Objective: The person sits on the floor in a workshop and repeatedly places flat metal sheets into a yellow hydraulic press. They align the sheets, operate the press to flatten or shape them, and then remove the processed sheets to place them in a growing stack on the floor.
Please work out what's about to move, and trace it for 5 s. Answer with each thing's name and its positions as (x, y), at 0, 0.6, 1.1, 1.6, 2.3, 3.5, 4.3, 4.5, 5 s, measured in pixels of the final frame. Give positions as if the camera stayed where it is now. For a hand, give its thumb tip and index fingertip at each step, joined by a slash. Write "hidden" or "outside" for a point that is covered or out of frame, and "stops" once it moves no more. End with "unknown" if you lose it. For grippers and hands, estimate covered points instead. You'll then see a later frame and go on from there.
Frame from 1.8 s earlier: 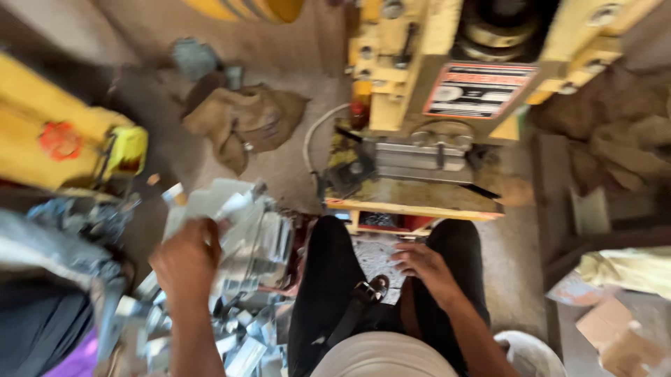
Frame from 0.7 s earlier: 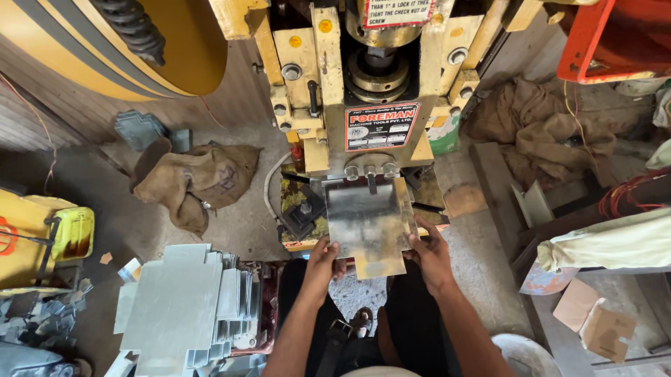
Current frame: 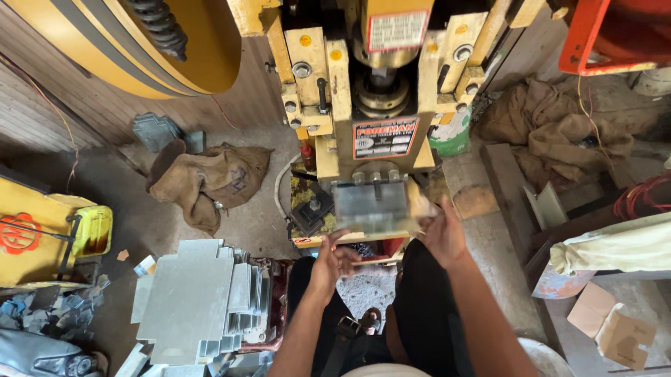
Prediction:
notched galvanized metal sheet: (380, 207) (367, 220) (375, 212) (376, 214) (388, 205) (371, 209) (374, 196) (372, 197) (379, 208)
left hand: (322, 236)/(348, 236) (359, 251)/(357, 236) (340, 250)/(345, 249) (333, 243)/(344, 242) (345, 236)/(371, 247) (349, 248)/(346, 237) (371, 208)/(382, 224) (370, 217)/(371, 233) (357, 242)/(342, 223)
right hand: (444, 201)/(421, 201) (399, 287)/(392, 284) (418, 245)/(422, 222) (434, 224)/(418, 216) (436, 217)/(433, 210) (391, 238)/(386, 240) (411, 228)/(395, 231) (429, 223)/(400, 227) (401, 229)/(425, 206)

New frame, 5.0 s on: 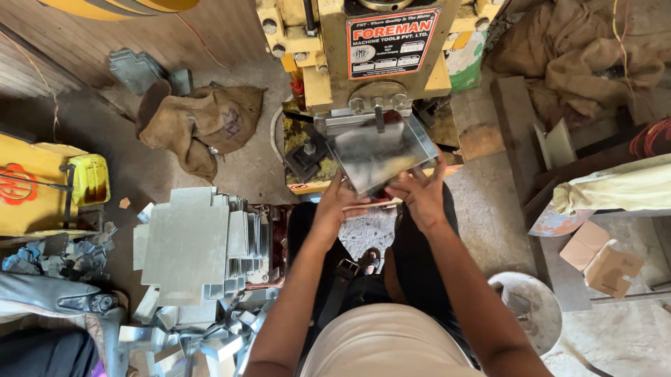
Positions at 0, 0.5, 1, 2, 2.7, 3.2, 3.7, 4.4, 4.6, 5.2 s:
notched galvanized metal sheet: (382, 153) (374, 141) (375, 132) (208, 248) hidden hidden hidden hidden hidden hidden
notched galvanized metal sheet: (185, 245) (185, 245) (185, 245) (185, 245) (197, 241) (174, 228) (368, 187) (380, 160) (378, 157) (383, 147)
left hand: (358, 189)/(342, 170) (345, 169)/(328, 146) (345, 163)/(320, 155) (332, 238)/(329, 229) (152, 239)/(121, 250) (144, 240)/(140, 261) (327, 194)/(330, 191) (341, 191)/(343, 181) (335, 184)/(342, 179) (320, 174)/(339, 169)
right hand: (404, 174)/(431, 150) (402, 163)/(416, 142) (405, 157)/(427, 133) (292, 246)/(280, 228) (363, 230)/(357, 226) (382, 223)/(377, 219) (406, 212)/(410, 186) (427, 167)/(426, 155) (431, 161)/(425, 153) (435, 134)/(421, 137)

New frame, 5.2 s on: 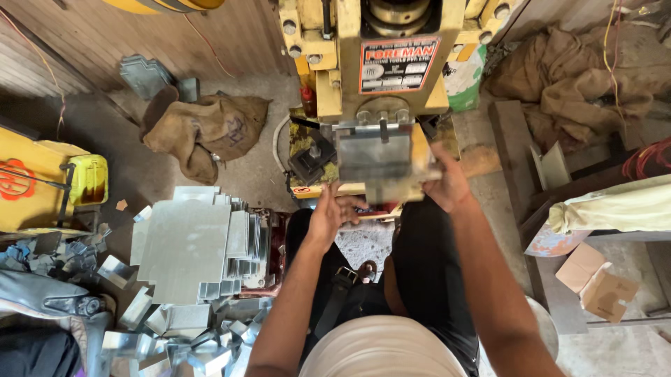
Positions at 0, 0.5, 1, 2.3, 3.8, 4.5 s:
notched galvanized metal sheet: (384, 162) (382, 179) (378, 181) (371, 144) (367, 138) (365, 141)
left hand: (323, 185)/(341, 182) (364, 188)/(361, 177) (336, 194)/(339, 189) (329, 191)/(340, 191) (306, 180)/(330, 177) (340, 188)/(340, 184)
right hand: (434, 151)/(421, 154) (399, 271)/(378, 264) (436, 254)/(417, 246) (424, 183)/(421, 167) (432, 143)/(409, 148) (383, 184)/(376, 192)

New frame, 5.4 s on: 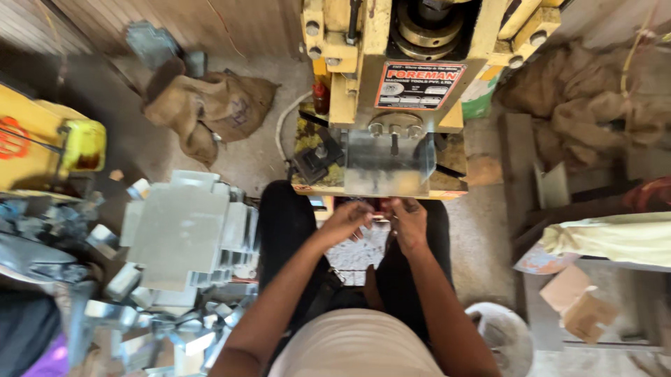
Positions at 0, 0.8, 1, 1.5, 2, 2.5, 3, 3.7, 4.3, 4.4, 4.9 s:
notched galvanized metal sheet: (388, 164) (403, 224) (398, 173) (385, 149) (385, 148) (392, 156) (292, 229) hidden hidden hidden hidden
notched galvanized metal sheet: (180, 228) (180, 228) (180, 228) (180, 228) (180, 228) (180, 228) (180, 228) (177, 242) (185, 214) (240, 221) (382, 197)
left hand: (370, 215)/(372, 211) (368, 213)/(375, 222) (333, 166)/(366, 179) (351, 179)/(340, 158) (353, 175)/(339, 154) (352, 196)/(340, 160) (341, 255)/(343, 247) (146, 231)/(111, 235) (157, 230)/(151, 240) (195, 228)/(195, 227) (343, 207)/(341, 202)
right hand: (396, 198)/(391, 199) (459, 187)/(422, 171) (437, 179)/(450, 148) (405, 178)/(429, 150) (409, 175)/(429, 153) (432, 176)/(427, 162) (332, 214)/(334, 203) (344, 221)/(335, 219) (383, 233)/(376, 229) (377, 237)/(370, 227) (418, 212)/(425, 197)

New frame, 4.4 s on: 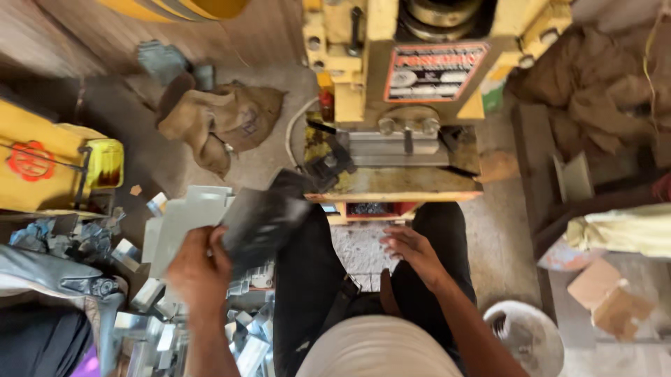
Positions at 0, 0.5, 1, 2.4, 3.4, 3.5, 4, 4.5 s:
notched galvanized metal sheet: (262, 222) (400, 201) (406, 181) (413, 192) (401, 175) (401, 176) (405, 175) (399, 175)
left hand: (219, 228)/(218, 227) (361, 210)/(358, 205) (366, 203)/(370, 196) (375, 203)/(375, 197) (351, 191)/(365, 197) (344, 191)/(364, 193) (346, 197)/(378, 204) (366, 202)/(364, 190)
right hand: (395, 240)/(388, 230) (437, 216)/(443, 200) (452, 193)/(453, 180) (474, 211)/(472, 198) (457, 194)/(448, 183) (460, 191)/(446, 181) (447, 172)/(434, 170) (408, 213)/(400, 210)

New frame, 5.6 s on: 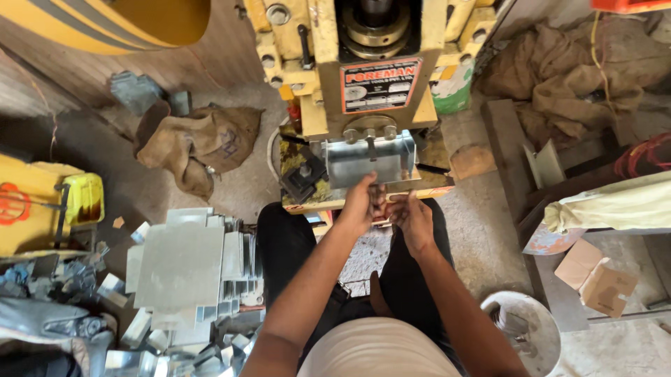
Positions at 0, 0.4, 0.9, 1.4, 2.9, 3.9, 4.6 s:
notched galvanized metal sheet: (371, 162) (386, 212) (374, 167) (374, 158) (123, 317) hidden hidden
notched galvanized metal sheet: (180, 265) (180, 265) (180, 265) (180, 265) (180, 265) (217, 273) (290, 234)
left hand: (374, 171)/(384, 188) (348, 211)/(351, 225) (347, 194)/(329, 172) (346, 188)/(331, 169) (213, 237)/(189, 230) (257, 259)/(215, 250) (253, 261)/(230, 221)
right hand: (415, 194)/(394, 201) (431, 179)/(402, 169) (391, 187)/(416, 161) (398, 182)/(416, 160) (312, 246)/(303, 243) (330, 251)/(324, 249) (367, 258)/(349, 241)

